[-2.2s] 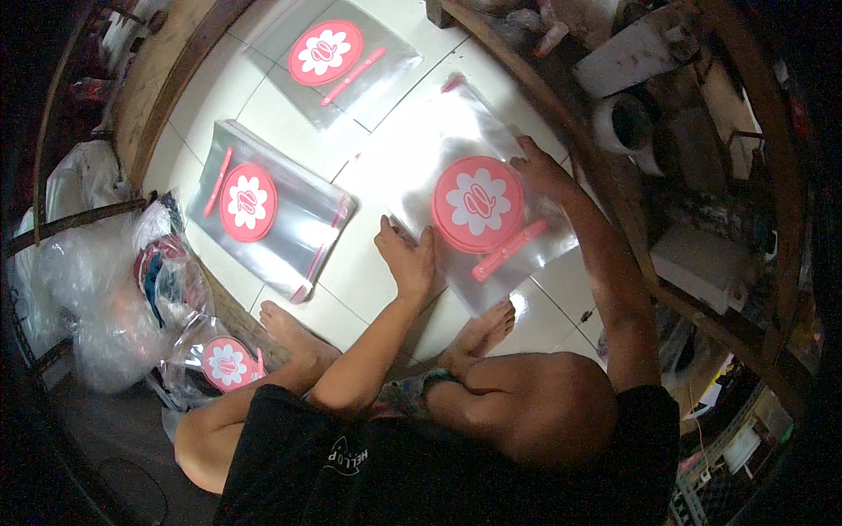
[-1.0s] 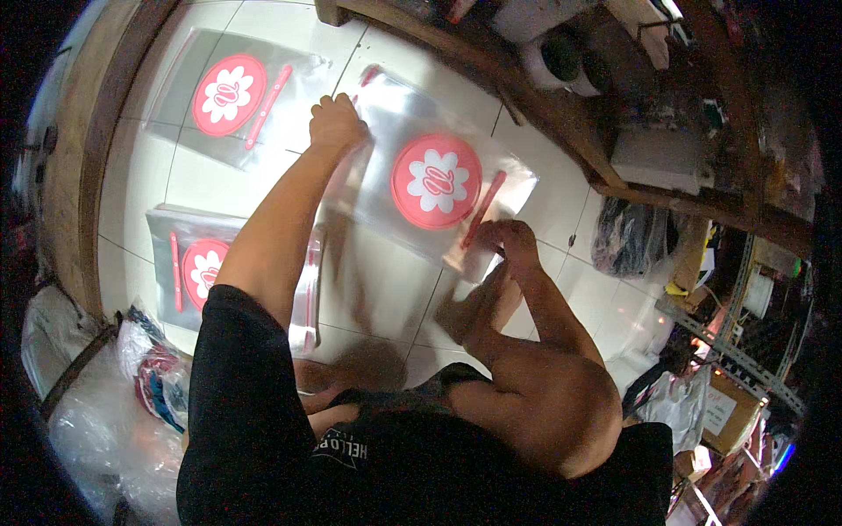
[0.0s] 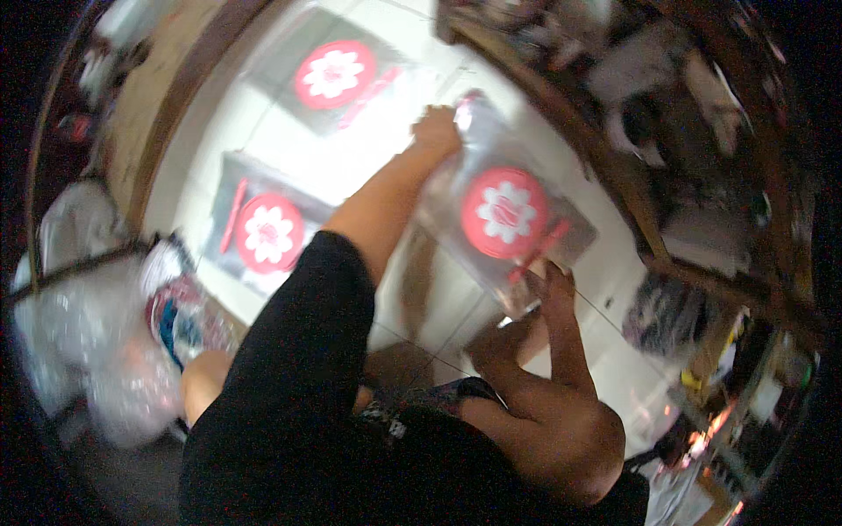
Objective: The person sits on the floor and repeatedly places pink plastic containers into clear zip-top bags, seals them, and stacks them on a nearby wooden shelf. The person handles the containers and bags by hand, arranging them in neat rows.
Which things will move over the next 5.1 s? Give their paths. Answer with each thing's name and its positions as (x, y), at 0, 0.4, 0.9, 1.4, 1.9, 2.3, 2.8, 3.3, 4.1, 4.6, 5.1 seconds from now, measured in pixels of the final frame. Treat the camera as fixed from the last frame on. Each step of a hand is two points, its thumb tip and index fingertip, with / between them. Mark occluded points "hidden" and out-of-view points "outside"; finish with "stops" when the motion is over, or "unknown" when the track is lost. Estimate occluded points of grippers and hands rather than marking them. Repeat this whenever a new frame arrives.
stack of clear bags with pink flower logo: (503, 210) (525, 227) (533, 242) (510, 237) (511, 237) (501, 224) (486, 240) (523, 209) (509, 213) (509, 220) (469, 193)
left hand: (461, 136)/(449, 117) (480, 164)/(466, 134) (470, 202)/(468, 206) (486, 209)/(484, 212) (481, 212)/(482, 216) (505, 210)/(505, 213) (499, 224)/(489, 208) (509, 268)/(501, 189) (491, 268)/(488, 192) (490, 266)/(485, 184) (501, 261)/(488, 177)
right hand: (540, 271)/(548, 263) (570, 271)/(572, 259) (593, 267)/(602, 254) (504, 252)/(548, 226) (543, 247)/(558, 243) (512, 252)/(539, 218) (505, 216)/(515, 207) (574, 211)/(562, 178) (499, 189)/(560, 82) (488, 153)/(530, 64) (436, 250)/(461, 125)

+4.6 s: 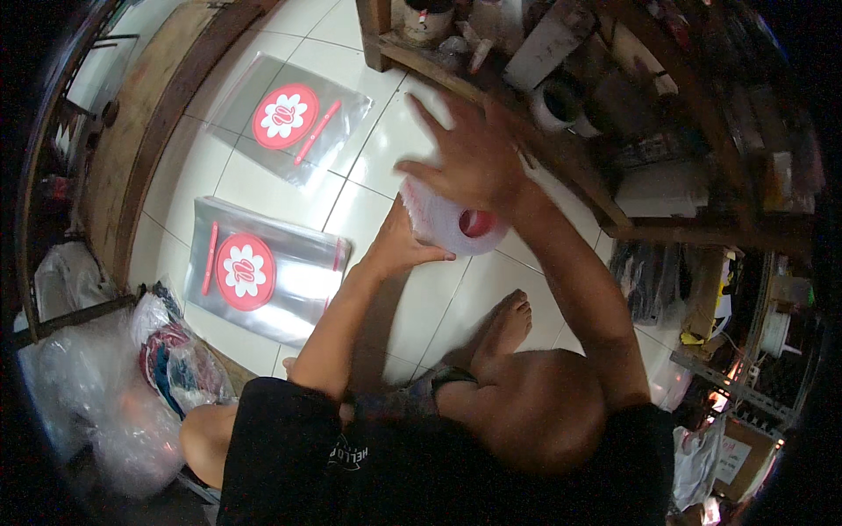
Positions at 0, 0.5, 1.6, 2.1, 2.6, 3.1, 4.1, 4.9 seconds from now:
stack of clear bags with pink flower logo: (455, 217) (409, 197) (457, 200) (463, 205) (474, 202) (483, 191) (455, 251) (447, 249)
left hand: (446, 263)/(427, 189) (450, 252)/(426, 180) (440, 252)/(432, 178) (412, 239)/(411, 167) (416, 220)/(424, 183) (405, 184)/(416, 173) (386, 221)/(384, 221) (386, 216)/(385, 219)
right hand: (407, 151)/(425, 67) (373, 242)/(370, 130) (429, 165)/(439, 80) (487, 287)/(522, 238) (424, 232)/(479, 226) (494, 233)/(505, 228) (518, 252)/(544, 246) (521, 272)/(523, 265)

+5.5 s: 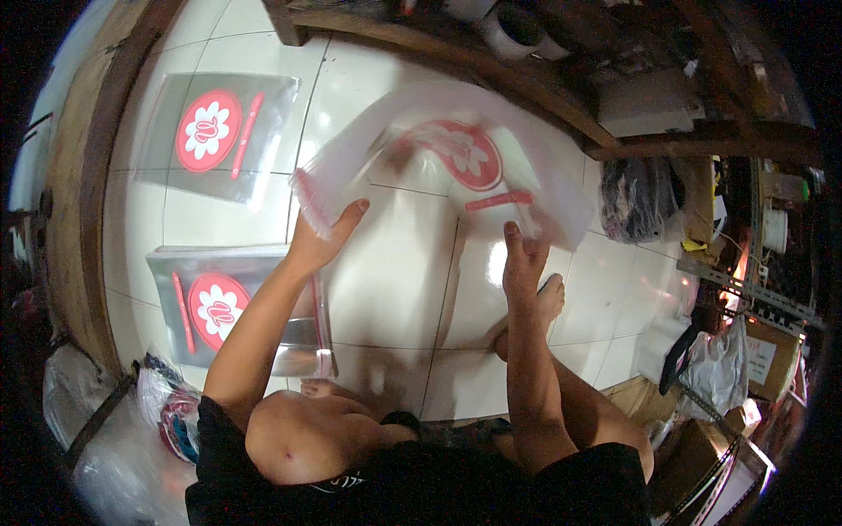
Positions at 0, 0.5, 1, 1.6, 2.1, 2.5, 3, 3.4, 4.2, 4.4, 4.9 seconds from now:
stack of clear bags with pink flower logo: (447, 147) (406, 161) (233, 346) (235, 324) (244, 313) (247, 309) (251, 305) (237, 313) (248, 301) (244, 312) (204, 332)
left hand: (356, 197)/(335, 169) (278, 180)/(288, 160) (153, 351)/(158, 349) (160, 321)/(165, 323) (173, 307)/(177, 305) (168, 291)/(163, 285) (172, 284)/(166, 284) (214, 373)/(220, 377) (251, 341)/(257, 341) (252, 345)/(259, 345) (203, 381)/(223, 379)
right hand: (509, 224)/(525, 214) (529, 191)/(532, 179) (307, 342)/(314, 319) (306, 321)/(314, 294) (310, 304)/(317, 288) (310, 301)/(319, 290) (311, 299)/(323, 291) (258, 261)/(268, 219) (237, 256)/(248, 232) (243, 266)/(246, 240) (239, 223)/(249, 211)

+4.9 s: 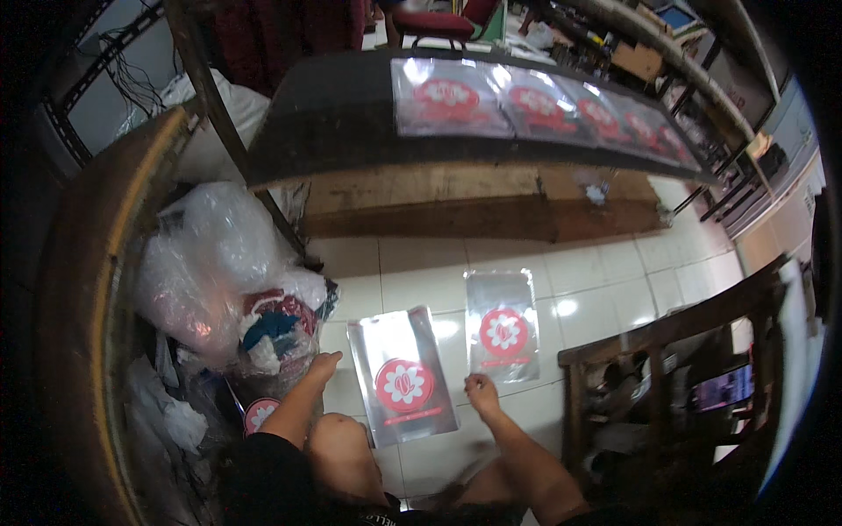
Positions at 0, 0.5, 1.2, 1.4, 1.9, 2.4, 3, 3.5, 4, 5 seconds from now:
left hand: (341, 353)/(335, 362) (396, 405)/(400, 412) unknown
right hand: (462, 378)/(465, 378) (406, 374)/(406, 376) unknown

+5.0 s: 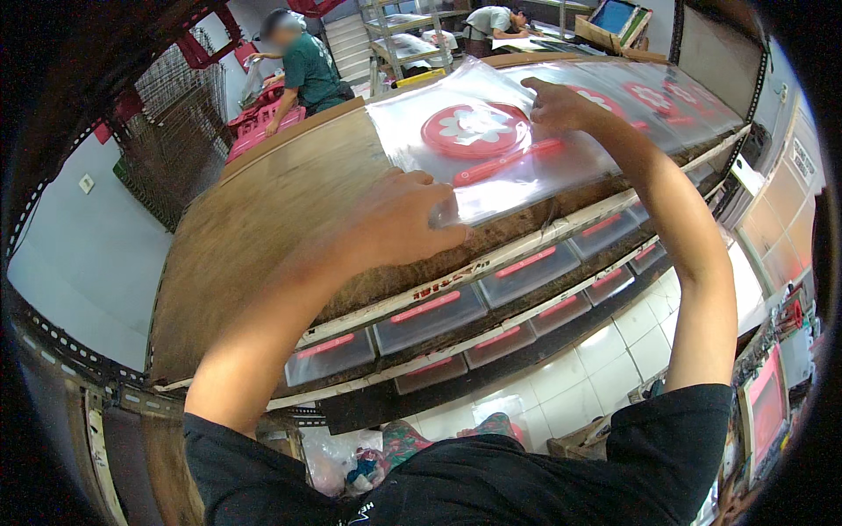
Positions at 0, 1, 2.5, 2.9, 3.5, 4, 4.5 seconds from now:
clear bag with pink flower logo: (476, 134) (426, 114) (563, 75) (601, 103) (587, 110) (599, 110) (612, 101)
left hand: (462, 237)/(445, 201) (353, 118)/(377, 155) (508, 76)/(510, 78) (557, 105)/(548, 119) (558, 119)/(520, 102) (557, 134)/(516, 121) (611, 158)/(585, 129)
right hand: (529, 116)/(522, 85) (509, 133)/(485, 112) (616, 66)/(608, 54) (625, 96)/(618, 83) (621, 112)/(610, 83) (652, 152)/(641, 149) (630, 134)/(619, 128)

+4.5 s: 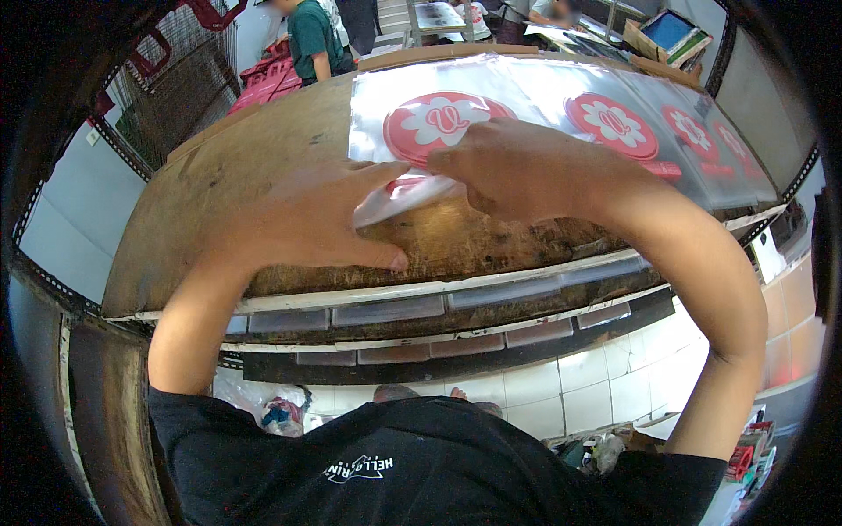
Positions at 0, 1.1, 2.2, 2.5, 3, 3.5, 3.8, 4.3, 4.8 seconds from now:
clear bag with pink flower logo: (445, 130) (423, 171) (621, 120) (607, 130) (602, 130) (611, 131) (611, 130) (557, 96) (666, 78)
left hand: (394, 226)/(394, 172) (305, 370)/(272, 298) (563, 112)/(555, 105) (538, 118)/(516, 116) (553, 124)/(527, 122) (574, 98)/(556, 104) (575, 97)/(556, 92) (465, 26)/(461, 27) (616, 35)/(615, 39)
right hand: (477, 185)/(458, 173) (508, 128)/(466, 103) (666, 103)/(652, 94) (658, 132)/(647, 127) (656, 135)/(645, 129) (655, 137)/(645, 129) (657, 137)/(646, 126) (613, 92)/(595, 97) (699, 65)/(684, 50)

